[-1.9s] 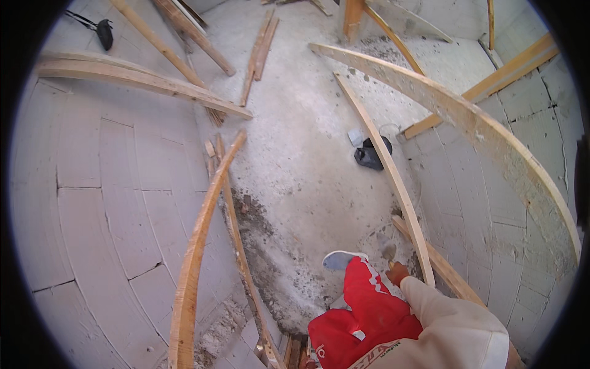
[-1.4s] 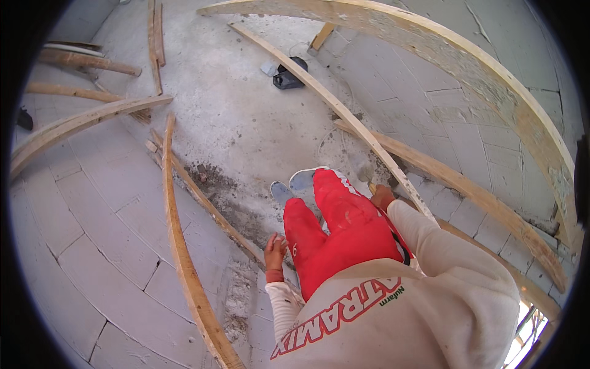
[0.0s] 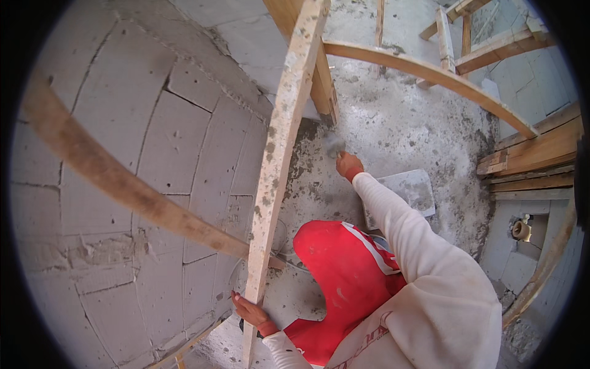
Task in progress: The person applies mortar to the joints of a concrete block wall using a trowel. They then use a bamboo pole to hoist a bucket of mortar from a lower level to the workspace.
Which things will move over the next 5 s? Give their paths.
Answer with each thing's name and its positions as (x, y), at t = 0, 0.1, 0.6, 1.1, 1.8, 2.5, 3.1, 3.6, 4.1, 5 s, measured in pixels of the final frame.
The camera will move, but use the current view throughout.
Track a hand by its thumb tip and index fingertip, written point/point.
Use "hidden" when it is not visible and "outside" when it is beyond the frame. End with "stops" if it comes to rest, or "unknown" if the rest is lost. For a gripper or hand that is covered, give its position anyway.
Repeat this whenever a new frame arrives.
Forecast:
wooden-handled metal trowel: (335, 148) (318, 142) (304, 131) (319, 123) (286, 164) (291, 165) (309, 192) (482, 127) (509, 116) outside
left hand: (234, 298)/(230, 291) (233, 301)/(229, 293) (231, 306)/(229, 296) (230, 307)/(231, 298) (233, 306)/(234, 297) (232, 304)/(235, 293) (236, 305)/(237, 306) (297, 321)/(296, 316) (352, 87)/(330, 92) outside
right hand: (337, 159)/(340, 157) (320, 153)/(323, 150) (312, 148)/(311, 140) (324, 137)/(312, 126) (307, 173)/(294, 164) (298, 189)/(294, 175) (319, 211)/(312, 203) (468, 167)/(480, 155) (515, 149)/(518, 140) outside

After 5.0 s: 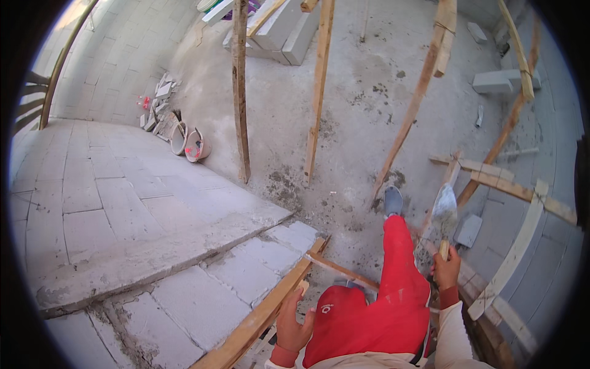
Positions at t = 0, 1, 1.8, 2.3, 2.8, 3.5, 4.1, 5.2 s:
wooden-handled metal trowel: (445, 220) (317, 105) (158, 26) (202, 46) (187, 16) outside (219, 12) hidden
left hand: (313, 309)/(302, 290) (256, 200)/(270, 205) (178, 198)/(187, 202) (153, 154)/(158, 156) (144, 71)/(147, 73) (163, 23)/(165, 24) (210, 7)/(211, 9) outside
right hand: (436, 253)/(439, 247) (344, 128)/(345, 124) (157, 38)/(160, 38) (197, 53)/(197, 55) (184, 20)/(185, 22) (189, 2)/(190, 4) (220, 10)/(220, 12) outside

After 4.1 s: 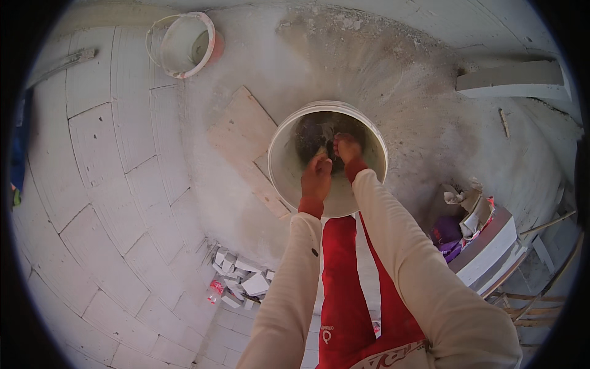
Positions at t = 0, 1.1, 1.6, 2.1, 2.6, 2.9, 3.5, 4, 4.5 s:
left hand: (325, 164)/(322, 157) (528, 226)/(513, 193) (430, 122)/(410, 121) (528, 94)/(522, 96) unknown
right hand: (333, 136)/(330, 138) (495, 203)/(486, 174) (535, 302)/(536, 293) (538, 279)/(539, 275) (562, 250)/(562, 250) (572, 206)/(573, 210) unknown

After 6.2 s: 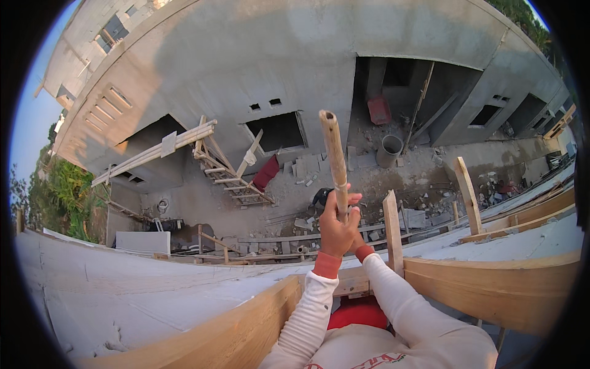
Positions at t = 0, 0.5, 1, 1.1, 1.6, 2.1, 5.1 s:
long bamboo pole: (339, 180) (338, 259) (328, 239) (324, 237) (331, 230) (338, 233) (325, 178)
mortar bucket with wire handle: hidden hidden hidden hidden (322, 204) (322, 204) (339, 224)
left hand: (357, 210)/(349, 191) (344, 255)/(342, 251) (334, 262)/(327, 255) (332, 270)/(326, 263) (330, 276)/(326, 276) (327, 269)/(323, 273) (338, 181)/(338, 195)
right hand: (337, 223)/(336, 215) (343, 244)/(346, 261) (336, 245)/(339, 249) (334, 247)/(337, 249) (333, 241)/(334, 242) (338, 242)/(339, 243) unknown

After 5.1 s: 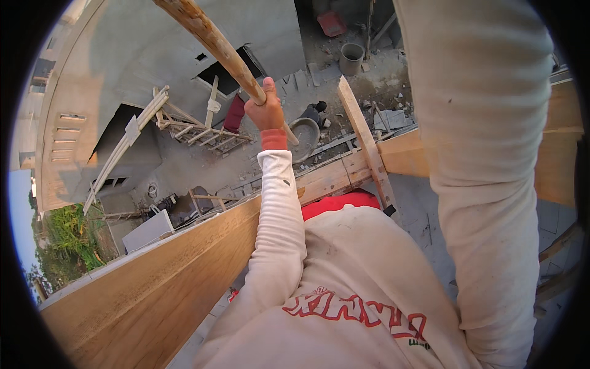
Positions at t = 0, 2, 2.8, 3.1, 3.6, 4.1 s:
mortar bucket with wire handle: (303, 135) (382, 271) (509, 211) (547, 192) hidden hidden

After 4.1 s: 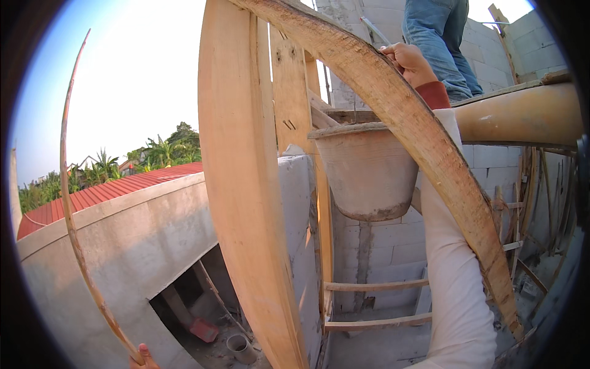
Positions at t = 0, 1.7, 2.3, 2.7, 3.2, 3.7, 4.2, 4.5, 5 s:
long bamboo pole: (69, 217) outside outside outside outside outside outside outside outside
left hand: (144, 344)/(142, 349) (158, 354)/(167, 368) outside outside/(209, 355) outside outside outside outside outside

